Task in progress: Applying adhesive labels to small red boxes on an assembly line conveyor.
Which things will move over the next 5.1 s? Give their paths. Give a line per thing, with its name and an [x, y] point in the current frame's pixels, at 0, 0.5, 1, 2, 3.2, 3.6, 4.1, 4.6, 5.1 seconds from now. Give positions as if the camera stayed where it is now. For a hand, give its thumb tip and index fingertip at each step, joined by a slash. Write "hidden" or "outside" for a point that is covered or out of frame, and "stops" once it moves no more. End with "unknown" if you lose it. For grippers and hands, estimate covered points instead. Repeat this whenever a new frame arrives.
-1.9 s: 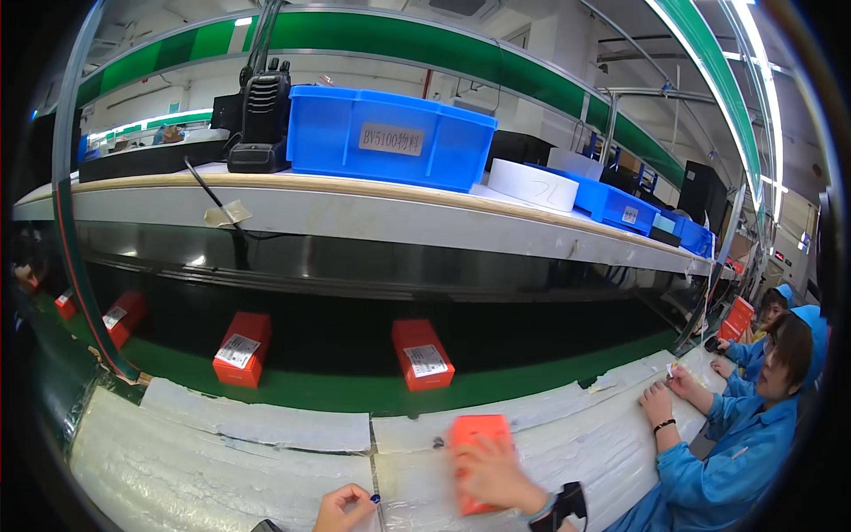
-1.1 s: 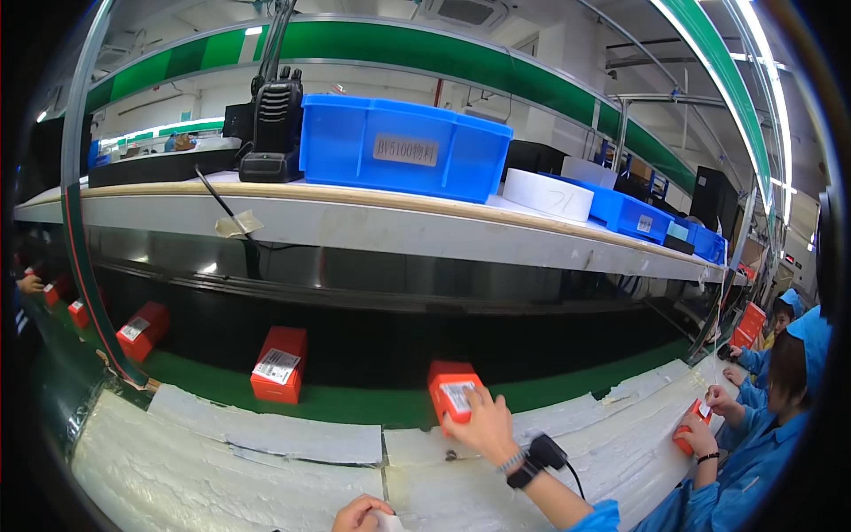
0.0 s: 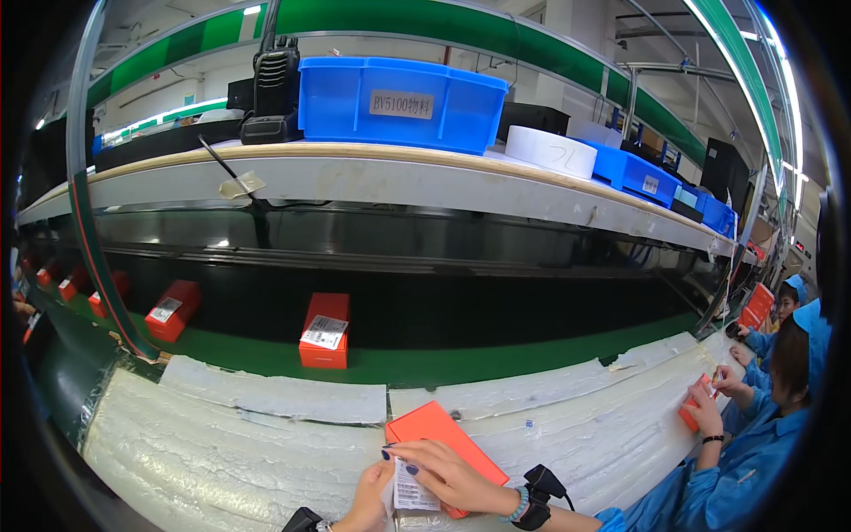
small red box: [445, 455] [445, 455] [445, 455] [435, 453] [693, 400] stops
small red box: [326, 330] [326, 330] [326, 330] [326, 330] [443, 332] [455, 443] stops
white barcode label: [414, 485] [413, 456] [474, 480] [455, 487] hidden hidden hidden hidden hidden
white barcode label: [324, 331] [324, 331] [324, 331] [324, 331] [448, 330] [469, 452] [459, 486] [418, 498] [478, 460]
bunch of white label backing papers: [390, 499] [367, 485] [417, 528] [421, 530] hidden [420, 509] [405, 512] [380, 512] [395, 519]
left hand: [391, 461]/[405, 461] [370, 447]/[386, 452] [442, 497]/[441, 505] [446, 498]/[440, 510] [445, 507]/[431, 520] [424, 485]/[424, 502] [415, 472]/[423, 481] [399, 470]/[412, 465] [413, 475]/[411, 479]
right hand: [420, 475]/[394, 451] [452, 461]/[433, 444] [461, 465]/[434, 439] [452, 475]/[430, 454] [432, 359]/[453, 337] [459, 493]/[479, 444] [482, 469]/[465, 453] [433, 484]/[408, 468] [490, 456]/[472, 419]

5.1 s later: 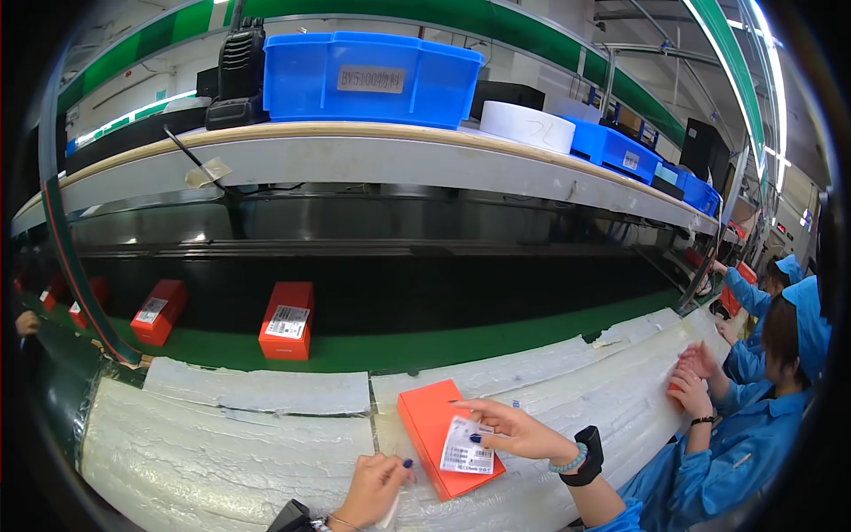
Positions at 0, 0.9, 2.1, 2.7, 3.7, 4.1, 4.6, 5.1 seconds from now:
small red box: [287, 319] [287, 319] [287, 319] [382, 328] [433, 438] stops
white barcode label: [468, 447] [467, 460] [631, 394] hidden hidden hidden hidden hidden
white barcode label: [287, 322] [287, 322] [287, 322] [375, 329] [422, 487] [378, 480] [467, 455] [461, 459]
bunch of white label backing papers: [390, 509] [398, 524] hidden hidden [388, 514] [360, 507] [385, 519] [401, 522]
left hand: [403, 464]/[402, 467] [449, 485]/[438, 495] [409, 463]/[420, 486] [403, 457]/[400, 479] [405, 469]/[409, 466] [374, 450]/[386, 445] [413, 469]/[415, 478] [442, 487]/[437, 498]
right hand: [480, 440]/[459, 403] [464, 448]/[437, 419] [500, 387]/[498, 364] [387, 349]/[408, 326] [440, 462]/[406, 448] [415, 465]/[387, 449] [471, 442]/[441, 410] [452, 450]/[425, 424]

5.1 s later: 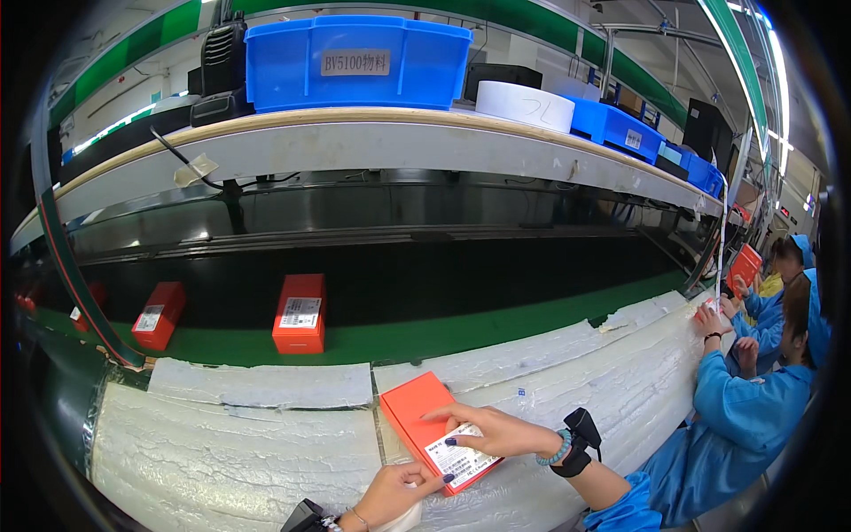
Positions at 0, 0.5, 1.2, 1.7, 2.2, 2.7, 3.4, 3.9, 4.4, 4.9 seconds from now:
small red box: [436, 431] [436, 431] [454, 429] [690, 371] stops
small red box: [300, 313] [300, 313] [300, 313] [300, 313] [377, 327] [435, 439] stops
white barcode label: [461, 455] [460, 454] [469, 457] [638, 369] hidden hidden hidden hidden hidden hidden
white barcode label: [300, 313] [300, 313] [300, 313] [300, 313] [378, 327] [451, 453] [419, 481] [395, 458] [460, 462] [459, 462]
bunch of white label backing papers: [406, 516] [408, 516] [392, 507] [393, 503] [394, 499] [394, 494] [389, 507] [364, 492] [395, 519] [398, 520]
left hand: [446, 480]/[442, 491] [446, 480]/[446, 487] [399, 451]/[399, 475] [402, 453]/[405, 480] [412, 464]/[410, 476] [389, 443]/[404, 464] [402, 460]/[407, 456] [363, 442]/[374, 437] [433, 479]/[431, 486] [440, 487]/[433, 492]
right hand: [455, 442]/[427, 415] [454, 440]/[428, 420] [451, 441]/[439, 422] [437, 358]/[438, 329] [380, 352]/[405, 322] [454, 482]/[470, 433] [431, 455]/[407, 435] [445, 454]/[429, 438] [459, 447]/[432, 412] [457, 448]/[432, 418]

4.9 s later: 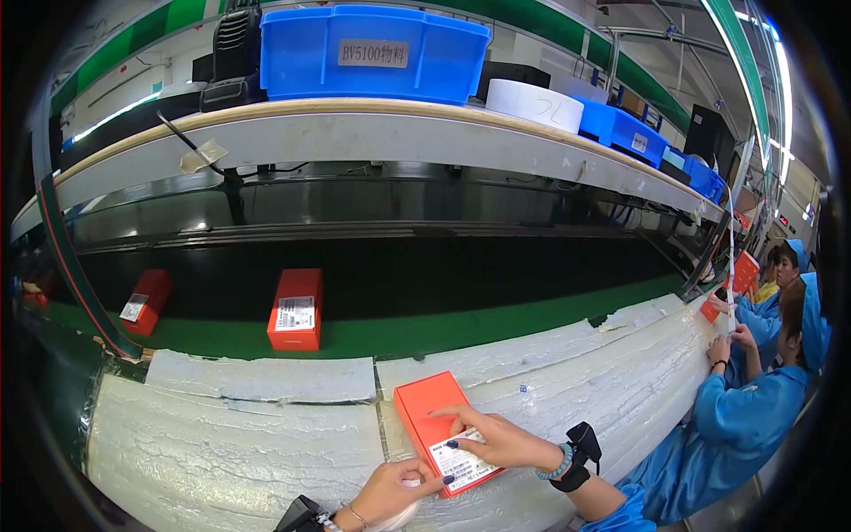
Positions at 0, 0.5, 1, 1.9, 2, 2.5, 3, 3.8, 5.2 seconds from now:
small red box: [445, 432] [440, 433] [702, 367] stops
small red box: [295, 309] [295, 309] [295, 309] [408, 396] [425, 424] [693, 364] stops
white barcode label: [464, 458] [460, 457] [625, 382] hidden hidden hidden hidden hidden hidden
white barcode label: [294, 314] [294, 314] [294, 314] [431, 407] [442, 445] [445, 487] [428, 443] [462, 440] [614, 379]
bunch of white label backing papers: [399, 516] [392, 508] [398, 499] [392, 488] [390, 485] [398, 508] [366, 491] [402, 509] [420, 504]
left hand: [441, 483]/[435, 488] [411, 457]/[409, 477] [399, 449]/[404, 470] [389, 443]/[389, 445] [388, 440]/[393, 448] [414, 459]/[419, 460] [366, 432]/[384, 435] [441, 468]/[439, 475] [429, 462]/[427, 484]
right hand: [459, 444]/[435, 413] [436, 454]/[421, 436] [517, 382]/[513, 365] [425, 430]/[445, 381] [442, 461]/[462, 412] [443, 459]/[419, 435] [468, 441]/[452, 425] [457, 430]/[430, 400] [532, 368]/[526, 352]

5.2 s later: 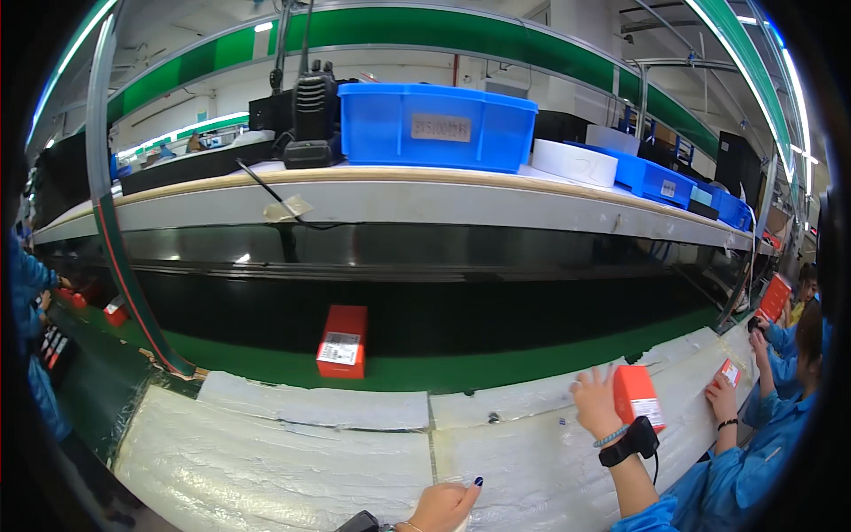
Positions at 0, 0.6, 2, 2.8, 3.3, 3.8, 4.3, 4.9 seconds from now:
small red box: [343, 340] [365, 339] [483, 444] [483, 444] [483, 444] [483, 444] [480, 445] [580, 423]
white barcode label: [339, 348] [368, 339] [475, 484] [517, 448] [509, 454] [504, 459] [496, 466] [600, 434]
bunch of white label backing papers: [460, 524] hidden [411, 521] [439, 523] [444, 525] [446, 524] [447, 522] [413, 497]
left hand: [474, 486]/[468, 507] [460, 488]/[460, 492] [454, 486]/[460, 480] [471, 491]/[467, 493] [476, 497]/[471, 501] [477, 496]/[473, 505] [478, 494]/[474, 502] [412, 446]/[419, 485]
right hand: [572, 403]/[567, 389] [345, 367]/[365, 344] [466, 483]/[442, 467] [496, 453]/[473, 428] [492, 458]/[470, 428] [491, 457]/[470, 426] [485, 459]/[468, 435] [561, 432]/[555, 423]

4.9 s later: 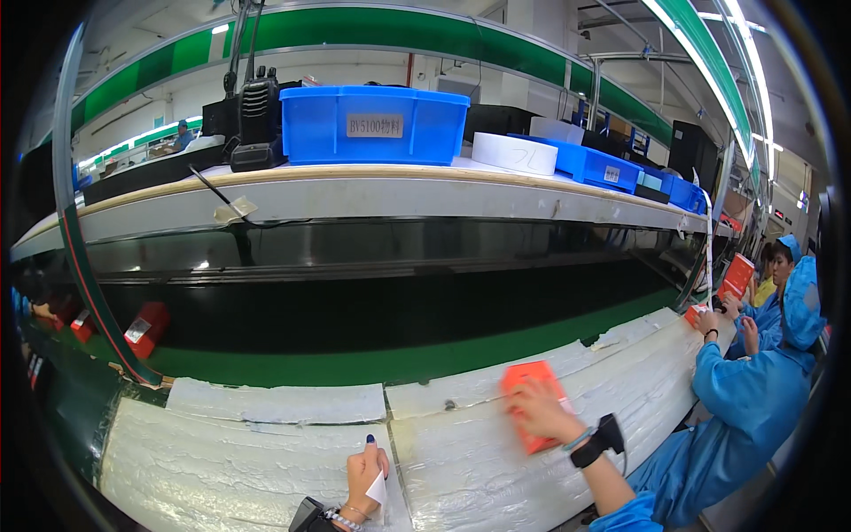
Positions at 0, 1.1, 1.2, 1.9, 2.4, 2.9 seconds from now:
small red box: [536, 406] [647, 362] stops
white barcode label: [556, 415] [663, 368] [663, 368] hidden hidden hidden
bunch of white label backing papers: [378, 488] [387, 434] [387, 435] [377, 433] [390, 433] [310, 508]
left hand: [370, 437]/[383, 476] [364, 420]/[374, 417] [372, 423]/[375, 415] [364, 423]/[368, 420] [390, 432]/[386, 427] [306, 528]/[314, 517]
right hand: [519, 416]/[513, 408] [393, 444]/[383, 443] [397, 439]/[387, 441] [391, 437]/[385, 446] [400, 431]/[398, 448] [393, 447]/[386, 446]

